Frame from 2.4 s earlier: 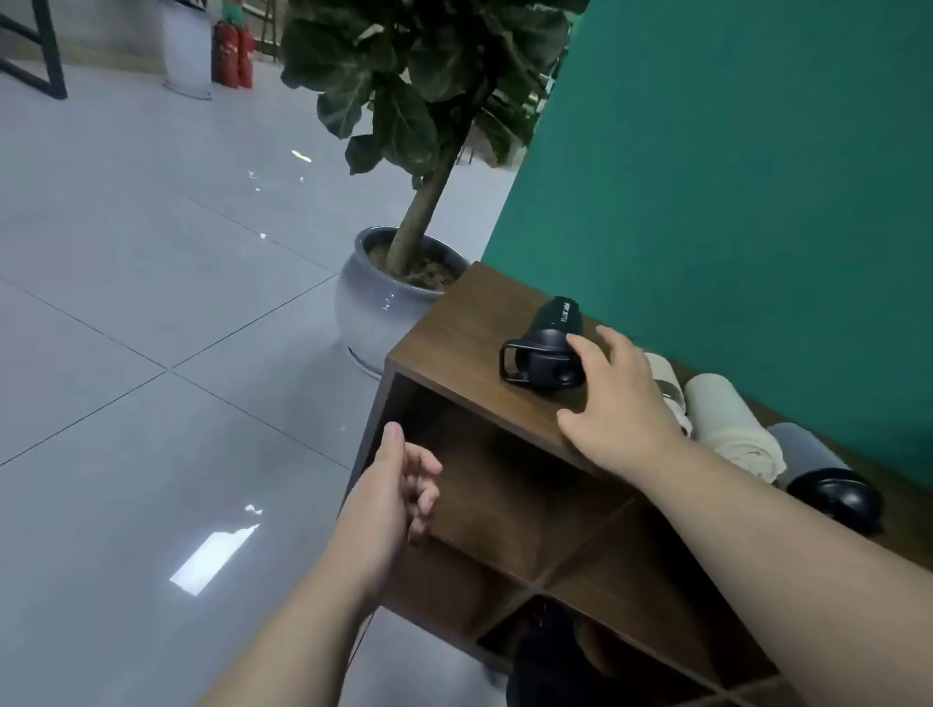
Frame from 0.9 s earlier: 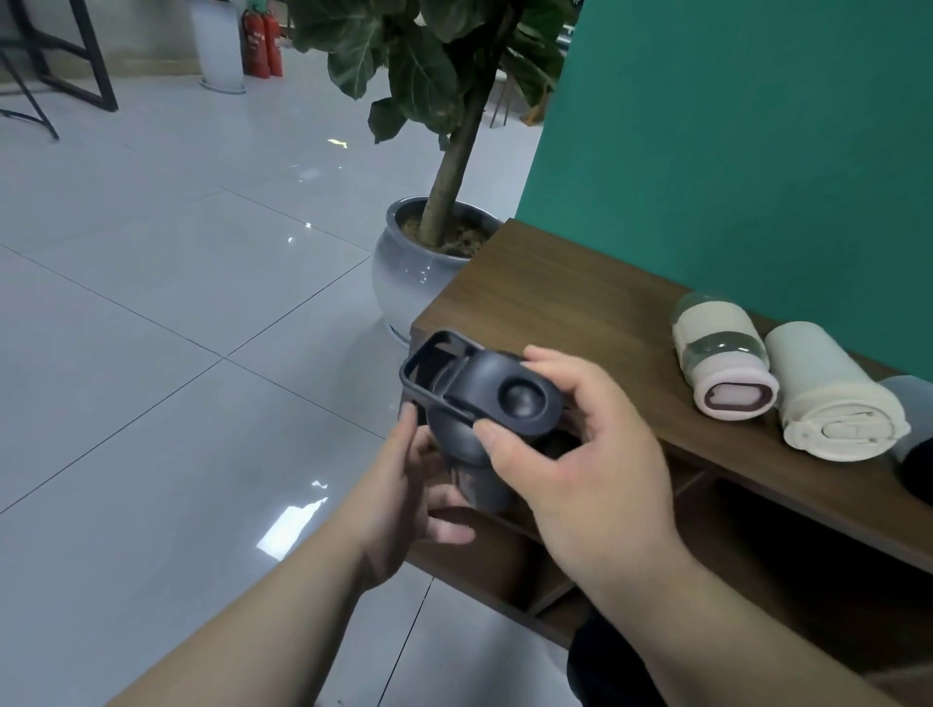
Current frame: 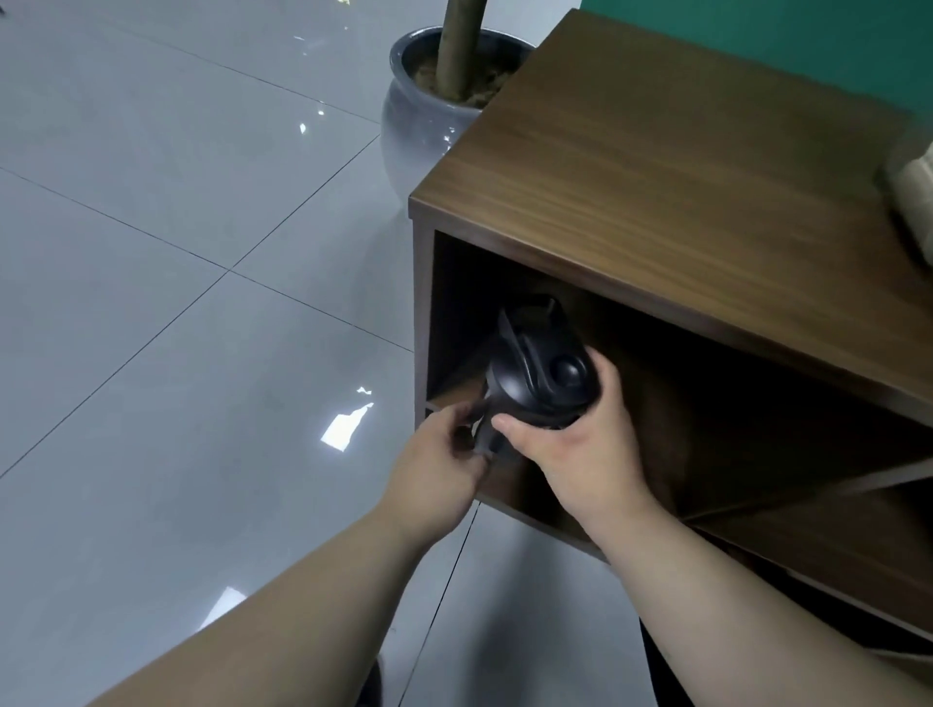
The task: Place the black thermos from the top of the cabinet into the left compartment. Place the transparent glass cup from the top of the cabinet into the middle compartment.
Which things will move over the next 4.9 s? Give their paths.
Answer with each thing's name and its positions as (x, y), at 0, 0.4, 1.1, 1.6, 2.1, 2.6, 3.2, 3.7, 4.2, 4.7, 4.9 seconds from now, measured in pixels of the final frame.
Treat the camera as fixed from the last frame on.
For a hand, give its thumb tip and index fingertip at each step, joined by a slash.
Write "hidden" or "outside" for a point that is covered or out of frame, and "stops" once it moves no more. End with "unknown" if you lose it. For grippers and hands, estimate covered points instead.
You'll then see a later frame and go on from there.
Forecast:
black sports bottle: (528, 382) (511, 369) stops
glass cup with pink lid: (913, 189) (913, 189) (913, 189) (913, 189) (913, 189) (913, 189) (899, 187) (801, 357) (623, 461) (624, 441) (627, 431)
left hand: (488, 449)/(487, 406) (496, 436)/(477, 386) (475, 424)/(461, 375) (469, 422)/(454, 371) (471, 434)/(454, 372) (579, 506)/(559, 450) (767, 559)/(778, 522) (681, 521)/(643, 382) (652, 584)/(635, 461) (648, 522)/(625, 441) (638, 503)/(631, 437)
right hand: (485, 431)/(559, 347) (464, 401)/(549, 334) (500, 442)/(522, 402) (499, 435)/(523, 404) (504, 451)/(526, 399) (650, 533)/(675, 452) outside outside (685, 557)/(758, 406) (652, 480)/(697, 408) (645, 462)/(702, 396)

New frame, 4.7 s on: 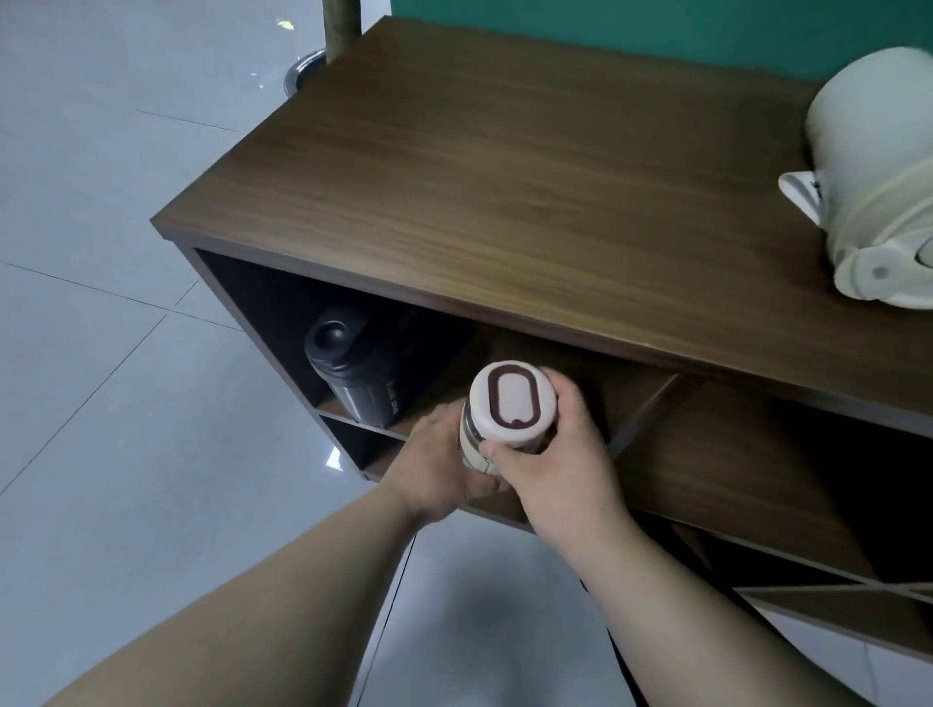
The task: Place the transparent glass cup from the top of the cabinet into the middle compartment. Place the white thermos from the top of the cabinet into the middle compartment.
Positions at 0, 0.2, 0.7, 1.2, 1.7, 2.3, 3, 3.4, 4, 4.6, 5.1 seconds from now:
glass cup with pink lid: (504, 418) (505, 408) (512, 397) (515, 393) (512, 392) stops
white thermos tumbler: (875, 175) (875, 175) (875, 175) (875, 175) (875, 175) (875, 175) (875, 165) outside (734, 505) (721, 459) (720, 454)
left hand: (518, 492)/(501, 418) (509, 475)/(503, 413) (499, 461)/(479, 394) (494, 458)/(473, 377) (504, 492)/(476, 384) (580, 574)/(574, 504) (647, 514)/(661, 465) (670, 634)/(663, 515) (707, 607)/(690, 509) (701, 538)/(670, 471) (675, 507)/(639, 439)
right hand: (482, 451)/(514, 377) (479, 434)/(518, 364) (480, 416)/(526, 353) (478, 411)/(533, 358) (460, 443)/(571, 356) (869, 473)/outside (851, 237)/outside unknown

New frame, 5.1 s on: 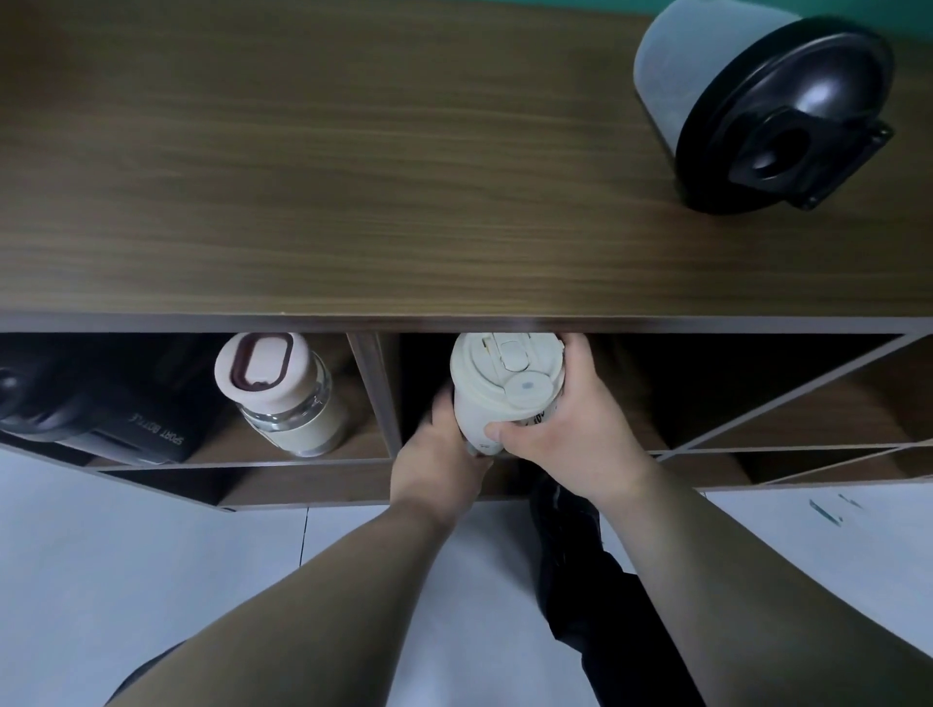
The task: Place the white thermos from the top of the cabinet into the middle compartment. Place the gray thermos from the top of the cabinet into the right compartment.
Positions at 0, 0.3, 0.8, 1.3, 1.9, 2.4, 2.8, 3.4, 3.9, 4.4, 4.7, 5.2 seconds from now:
gray shaker with black lid: (758, 99) (758, 99) (758, 99) (758, 99) (758, 99) (731, 110) (830, 528) (652, 439) (626, 400) stops
left hand: (493, 443)/(454, 389) (493, 433)/(451, 388) (491, 440)/(452, 387) (475, 485)/(434, 395) (498, 467)/(501, 450) (514, 472)/(518, 490) (596, 523)/(575, 403) (654, 493)/(647, 423) (637, 454)/(607, 398) (597, 449)/(571, 398) (607, 453)/(573, 388) (609, 449)/(575, 392)
right hand: (487, 437)/(527, 349) (485, 435)/(528, 344) (476, 431)/(522, 360) (599, 443)/(620, 348) (718, 151)/outside (704, 144)/(895, 60) (868, 673)/outside (653, 506)/(705, 365) (615, 438)/(661, 345) (627, 438)/(665, 344) stops

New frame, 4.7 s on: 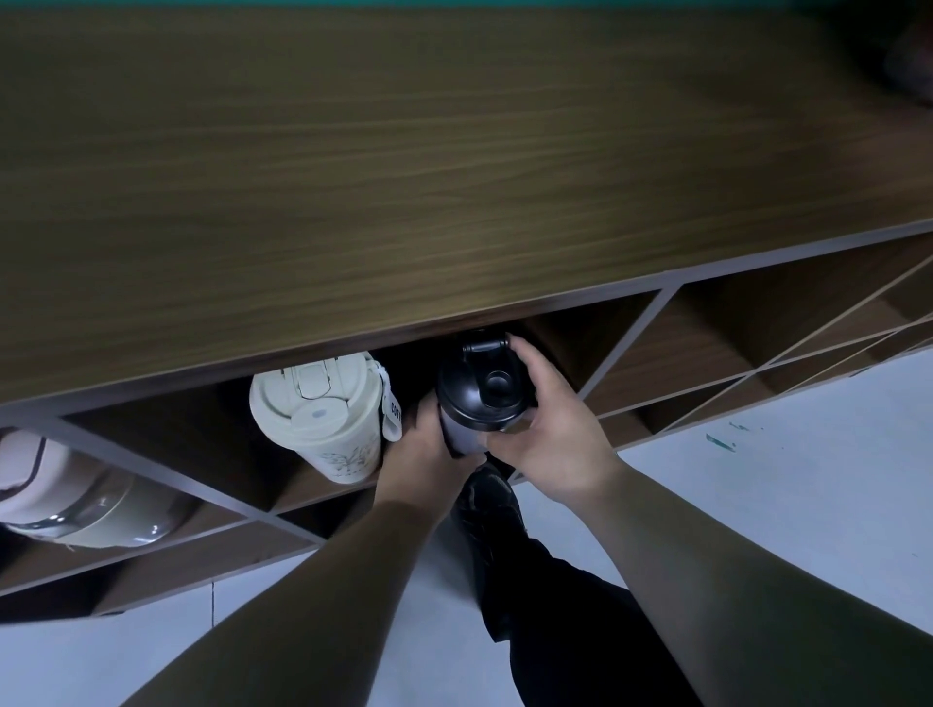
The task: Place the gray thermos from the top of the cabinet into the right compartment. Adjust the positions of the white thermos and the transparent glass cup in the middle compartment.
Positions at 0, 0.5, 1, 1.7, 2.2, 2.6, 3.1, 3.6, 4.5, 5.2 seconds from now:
white thermos tumbler: (322, 414) (322, 414) (322, 414) (322, 414) (322, 414) (322, 414) (322, 414) (323, 419) (333, 412) (345, 411)
gray shaker with black lid: (481, 394) (482, 392) (481, 391) (486, 392) (483, 386) (481, 387) (502, 390) stops
left hand: (485, 450)/(443, 393) (486, 446)/(445, 396) (487, 449)/(440, 399) (481, 458)/(433, 409) (448, 378)/(429, 349) (450, 380)/(434, 352) (436, 505)/(428, 496) (348, 490)/(259, 409) (345, 459)/(301, 389) (157, 629)/(178, 605)
right hand: (470, 438)/(499, 336) (480, 439)/(498, 337) (481, 438)/(501, 335) (513, 441)/(534, 337) (525, 395)/(517, 342) (525, 392)/(517, 341) (548, 401)/(542, 335) (322, 460)/(334, 345) (299, 456)/(328, 365) (41, 651)/outside

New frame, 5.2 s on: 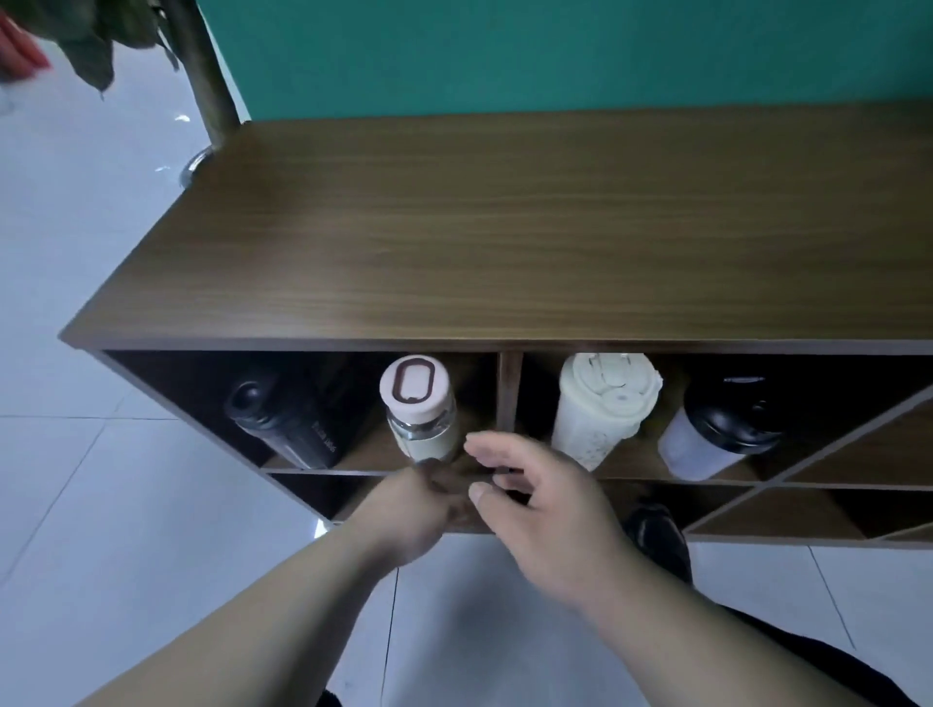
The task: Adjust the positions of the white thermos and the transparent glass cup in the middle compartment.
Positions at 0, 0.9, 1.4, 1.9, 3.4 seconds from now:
glass cup with pink lid: (420, 408) (418, 407) (419, 408) (402, 403) (402, 403)
left hand: (480, 516)/(486, 508) (378, 387)/(402, 388) (374, 387)/(402, 386) (346, 470)/(356, 460) (286, 442)/(268, 420)
right hand: (474, 489)/(456, 444) (438, 388)/(428, 359) (443, 392)/(434, 363) (346, 433)/(353, 373) (243, 424)/(311, 358)

